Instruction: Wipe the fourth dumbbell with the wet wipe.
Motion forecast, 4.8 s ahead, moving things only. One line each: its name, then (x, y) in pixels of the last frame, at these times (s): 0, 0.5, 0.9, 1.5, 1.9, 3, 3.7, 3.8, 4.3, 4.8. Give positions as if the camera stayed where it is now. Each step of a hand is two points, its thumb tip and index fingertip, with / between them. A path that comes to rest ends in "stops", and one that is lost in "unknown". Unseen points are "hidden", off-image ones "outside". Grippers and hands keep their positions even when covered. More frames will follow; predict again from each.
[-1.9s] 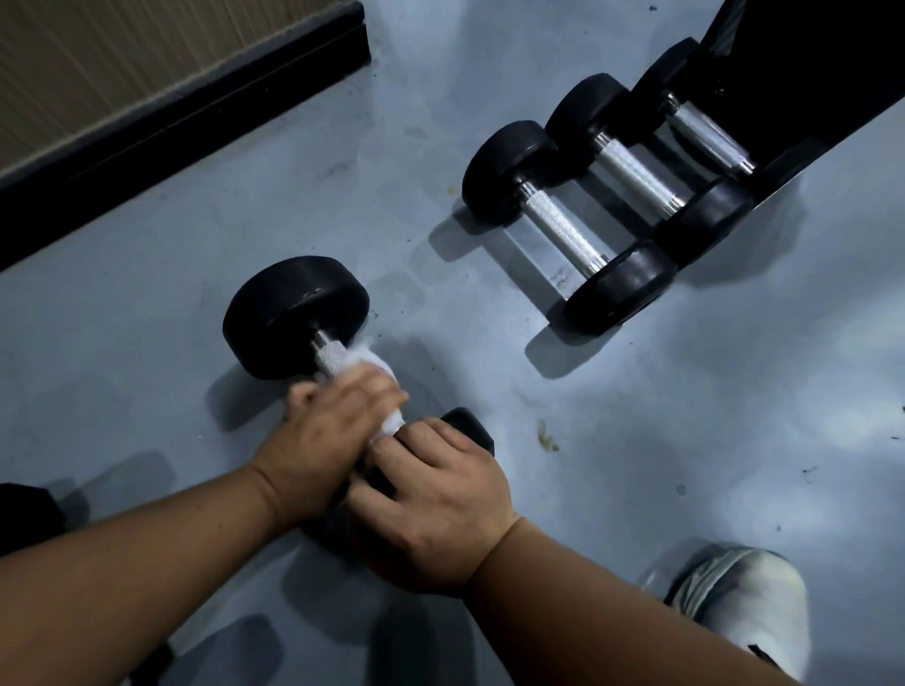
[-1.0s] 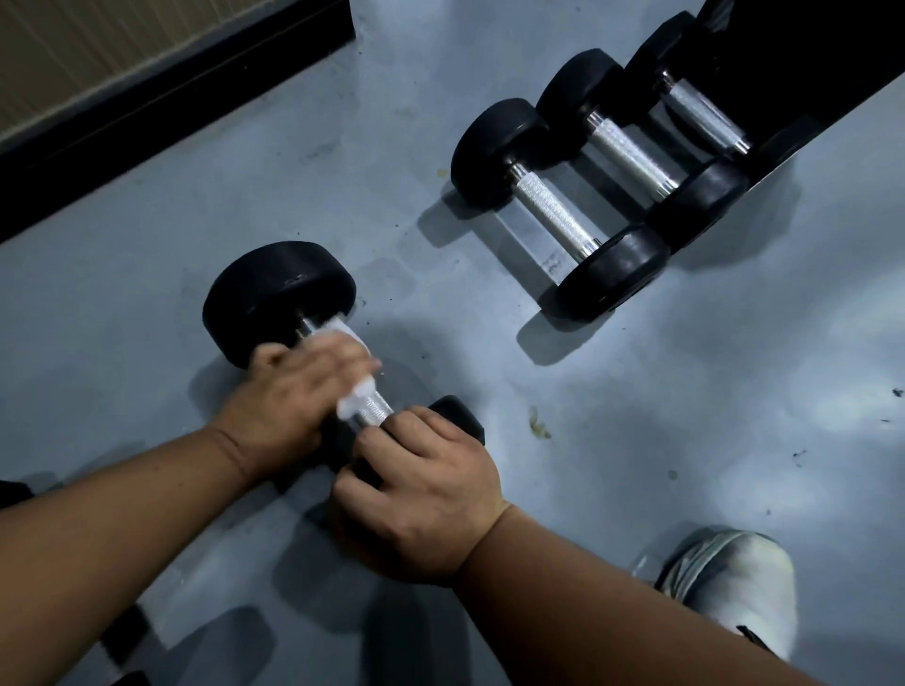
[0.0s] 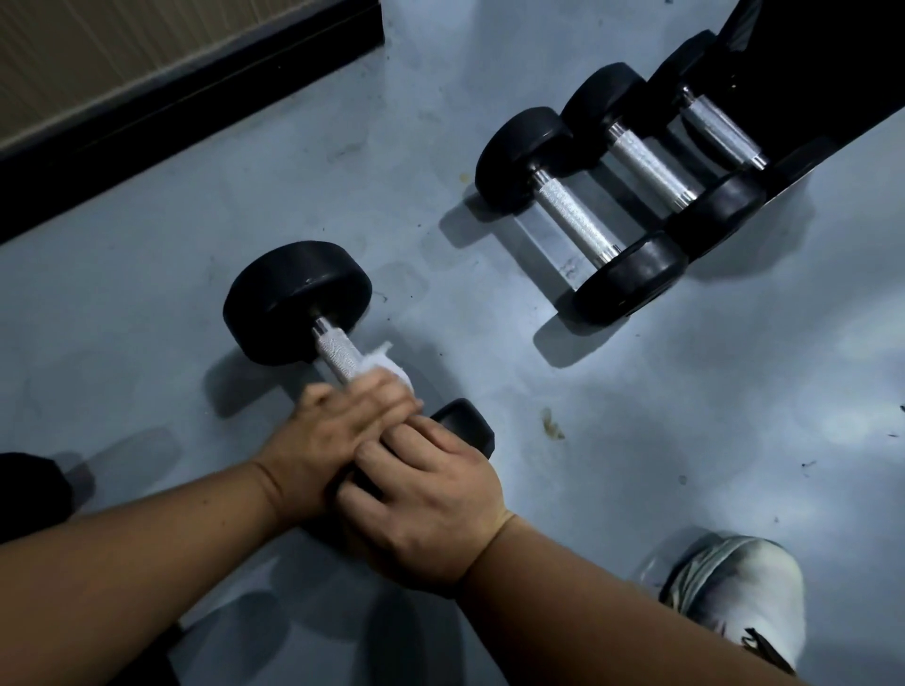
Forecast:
white wet wipe: (382, 368) (382, 371) (379, 368) (355, 349) (362, 359) (350, 370) (360, 385) (327, 358) (328, 357) (361, 389)
black dumbbell with chrome handle: (359, 379) (356, 379) (357, 380) (355, 382) (354, 383) (333, 391) stops
left hand: (385, 441)/(412, 396) (358, 424)/(396, 384) (353, 420)/(391, 378) (369, 431)/(400, 391) (372, 432)/(403, 399) (342, 427)/(374, 395) (351, 439)/(378, 404) (318, 403)/(344, 360) (348, 438)/(372, 399) (354, 441)/(383, 416)
right hand: (356, 470)/(367, 481) (352, 471)/(363, 484) (351, 472)/(365, 487) (351, 476)/(352, 479) (348, 477)/(354, 490) (321, 495)/(352, 479) (320, 495)/(346, 486) stops

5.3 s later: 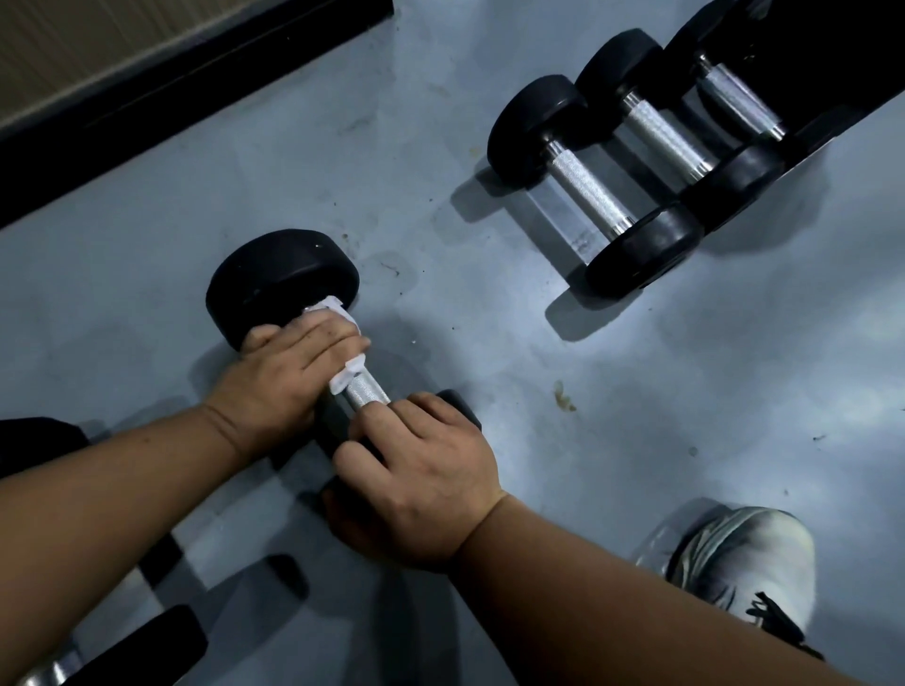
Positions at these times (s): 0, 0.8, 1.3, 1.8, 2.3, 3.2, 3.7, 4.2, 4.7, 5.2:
white wet wipe: (339, 332) (326, 332) (349, 373) (300, 369) (327, 402) (291, 377) (288, 365) (290, 370) (293, 375) (281, 364)
black dumbbell with chrome handle: (346, 368) (334, 380) (325, 384) (296, 411) (291, 412) stops
left hand: (331, 380)/(363, 342) (339, 405)/(366, 364) (343, 434)/(377, 405) (280, 419)/(323, 378) (316, 461)/(346, 439) (286, 417)/(313, 390) (299, 413)/(324, 396) unknown
right hand: (335, 464)/(359, 456) (321, 478)/(338, 487) (300, 514)/(319, 507) (227, 592)/(261, 591) (297, 508)/(320, 493) (271, 521)/(299, 509) (266, 528)/(300, 518) unknown

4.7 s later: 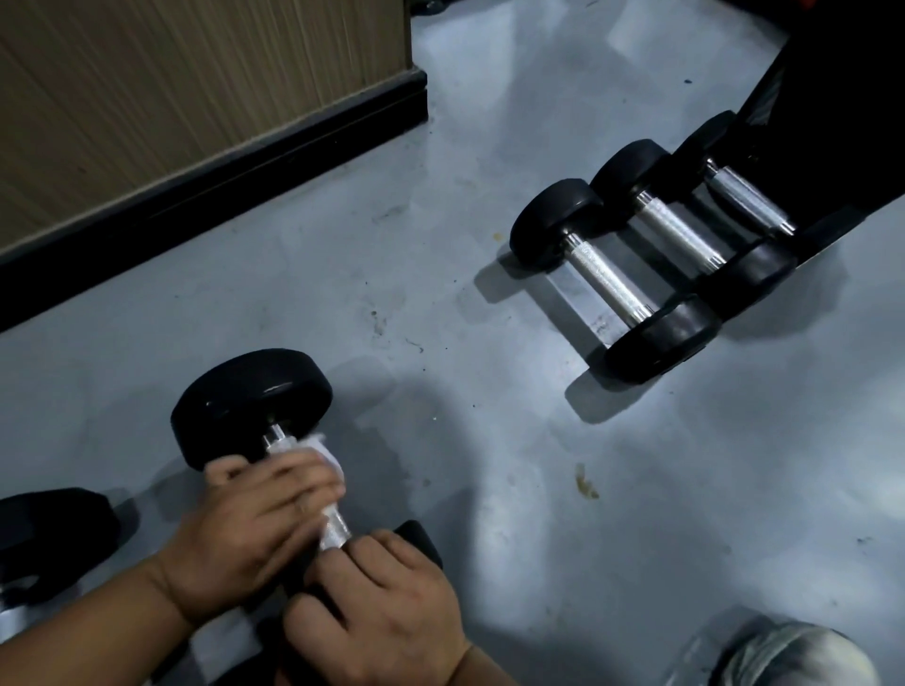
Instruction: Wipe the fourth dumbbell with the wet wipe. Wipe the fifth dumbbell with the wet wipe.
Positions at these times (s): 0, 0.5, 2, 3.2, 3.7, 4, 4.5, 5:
white wet wipe: (317, 454) (307, 441) (265, 466) (264, 539) (430, 404) (517, 335) (621, 251) (642, 279)
black dumbbell with chrome handle: (312, 492) (308, 495) (260, 536) (220, 558) hidden hidden hidden hidden
black dumbbell with chrome handle: (609, 280) (609, 280) (609, 280) (609, 280) (610, 276) (595, 290) (586, 298) (585, 290)
left hand: (315, 509)/(341, 488) (318, 500)/(337, 481) (262, 515)/(285, 482) (270, 597)/(290, 577) (549, 269)/(543, 270) (659, 217)/(654, 214) (619, 291)/(634, 280) (634, 313)/(654, 310)
right hand: (369, 518)/(379, 550) (283, 615)/(315, 616) outside (373, 668)/(383, 658) (694, 354)/(672, 318) (666, 360)/(665, 299) (672, 354)/(665, 300) (663, 351)/(667, 299)

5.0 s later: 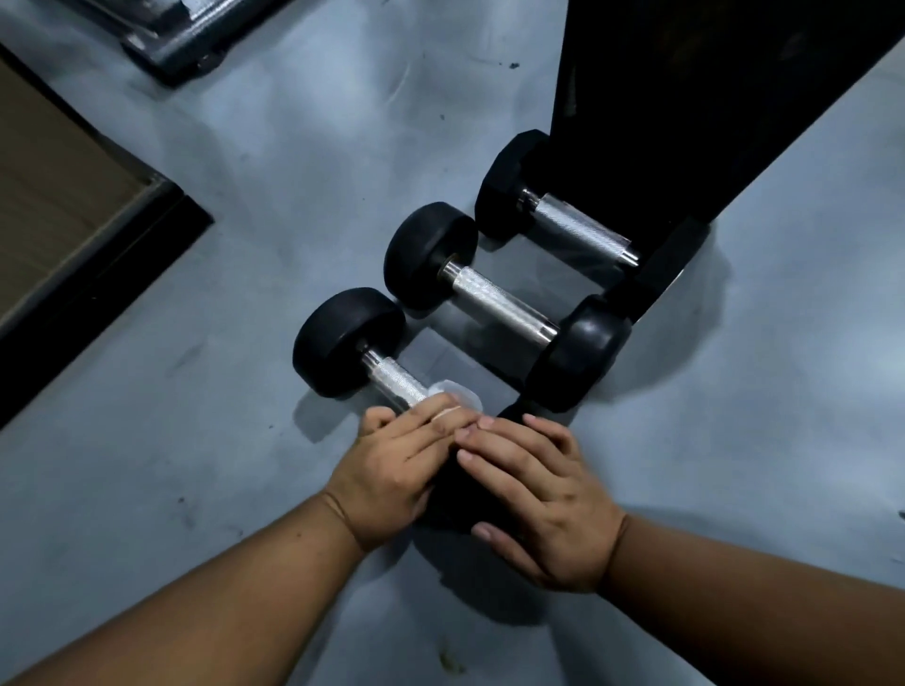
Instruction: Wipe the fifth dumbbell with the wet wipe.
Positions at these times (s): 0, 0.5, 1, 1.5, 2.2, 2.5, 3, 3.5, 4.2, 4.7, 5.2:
white wet wipe: (454, 395) (424, 370) (404, 351) (445, 387) (433, 392) (388, 371) (425, 406) (387, 372) (390, 376) (405, 392) (404, 396)
black dumbbell with chrome handle: (417, 397) (420, 399) (422, 401) (416, 396) (408, 403) (405, 416) (402, 418) stops
left hand: (447, 448)/(478, 427) (415, 402)/(439, 383) (407, 393)/(426, 371) (441, 429)/(460, 406) (442, 435)/(459, 417) (411, 426)/(429, 405) (422, 447)/(444, 429) (393, 416)/(413, 395) (393, 409)/(405, 396) (416, 453)/(436, 429) (401, 437)/(426, 420)
right hand: (477, 506)/(467, 438) (478, 506)/(468, 440) (478, 503)/(470, 437) (472, 509)/(465, 446) (461, 521)/(447, 465) (455, 529)/(427, 490) (454, 529)/(424, 494) (457, 533)/(422, 494) (460, 535)/(419, 497) (458, 537)/(418, 498) (458, 541)/(411, 508)

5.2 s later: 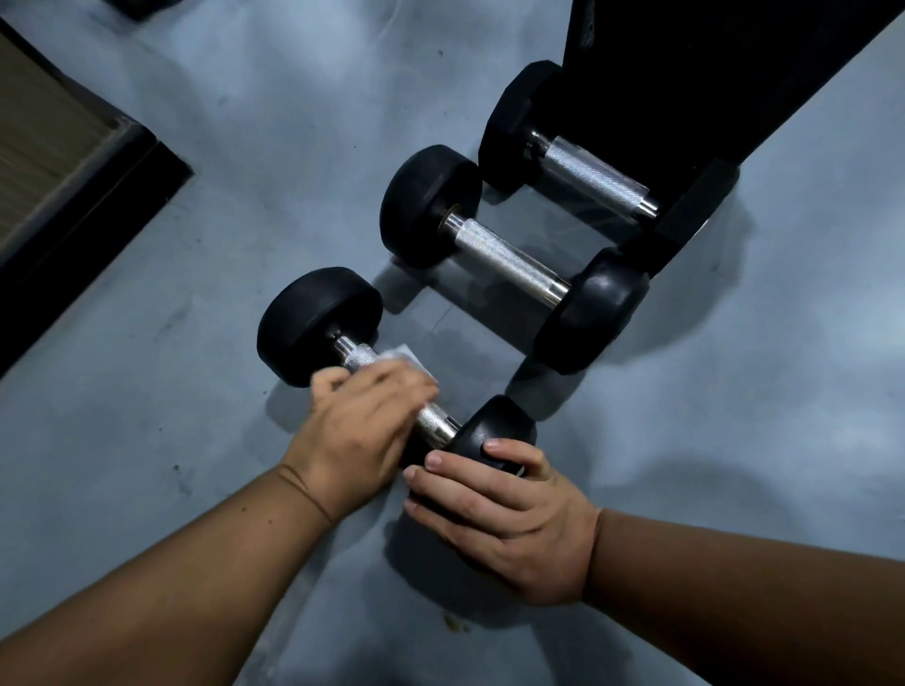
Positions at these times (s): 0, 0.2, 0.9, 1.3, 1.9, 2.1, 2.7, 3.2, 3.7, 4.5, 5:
white wet wipe: (404, 359) (416, 368) (368, 343) (384, 364) (398, 397) (392, 380) (362, 356) (401, 390) (362, 365) (360, 376) (382, 398)
black dumbbell with chrome handle: (396, 386) (396, 386) (394, 395) (383, 402) (380, 406) (379, 405) (382, 407) (376, 409) (377, 411) (376, 421) (371, 423)
left hand: (402, 402)/(428, 384) (419, 413)/(440, 395) (389, 402)/(411, 371) (403, 423)/(427, 393) (397, 396)/(416, 373) (408, 417)/(419, 408) (391, 408)/(408, 389) (414, 439)/(431, 423) (374, 393)/(388, 382) (390, 419)/(404, 405) (415, 449)/(422, 436)
right hand: (464, 508)/(414, 475) (466, 510)/(414, 476) (443, 489)/(442, 422) (425, 521)/(422, 445) (423, 524)/(419, 451) (423, 524)/(419, 452) (423, 523)/(419, 451) (418, 528)/(415, 454) (414, 531)/(412, 461) (404, 541)/(400, 475) (404, 546)/(396, 480)

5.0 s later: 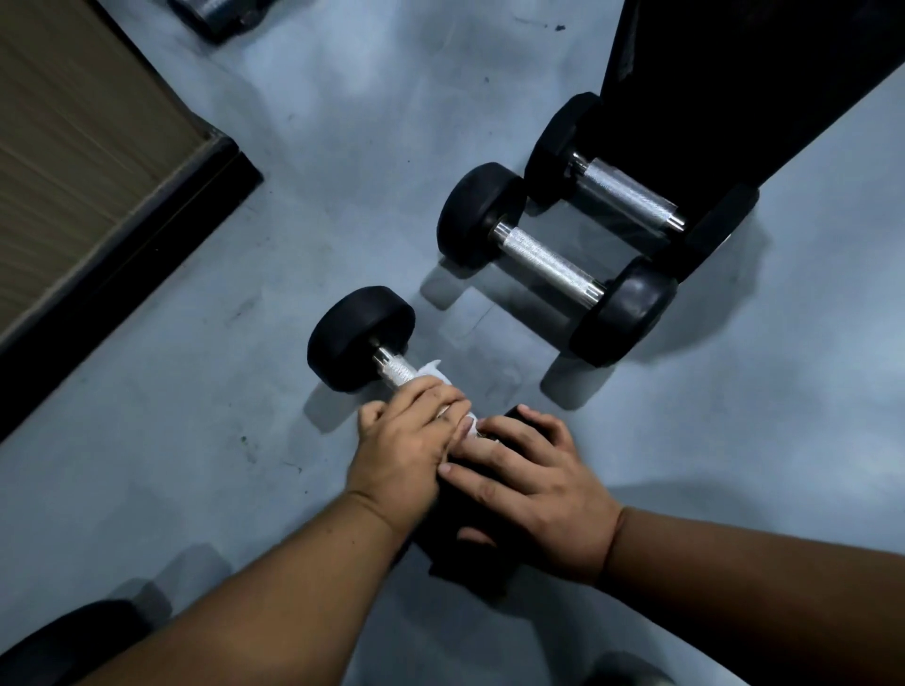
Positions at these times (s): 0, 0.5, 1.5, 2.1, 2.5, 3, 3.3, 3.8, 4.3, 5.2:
white wet wipe: (437, 379) (428, 382) (414, 383) (416, 392) (403, 379) (400, 399) (397, 399) (408, 405) (409, 411) (378, 399)
black dumbbell with chrome handle: (428, 400) (424, 407) (416, 414) (414, 415) (414, 413) (398, 427) (399, 427) (397, 431) stops
left hand: (467, 424)/(470, 416) (446, 402)/(447, 407) (442, 430)/(451, 415) (427, 401)/(433, 399) (422, 397)/(431, 396) (421, 434)/(433, 424) (418, 420)/(428, 418) (423, 458)/(443, 441) (419, 452)/(435, 443) (401, 425)/(412, 421)
right hand: (457, 507)/(451, 449) (459, 503)/(442, 461) (454, 513)/(434, 466) (455, 518)/(444, 468) (462, 512)/(439, 472) (441, 541)/(438, 477) (444, 539)/(442, 474) (442, 542)/(437, 482) (437, 548)/(431, 489) (444, 546)/(421, 505)

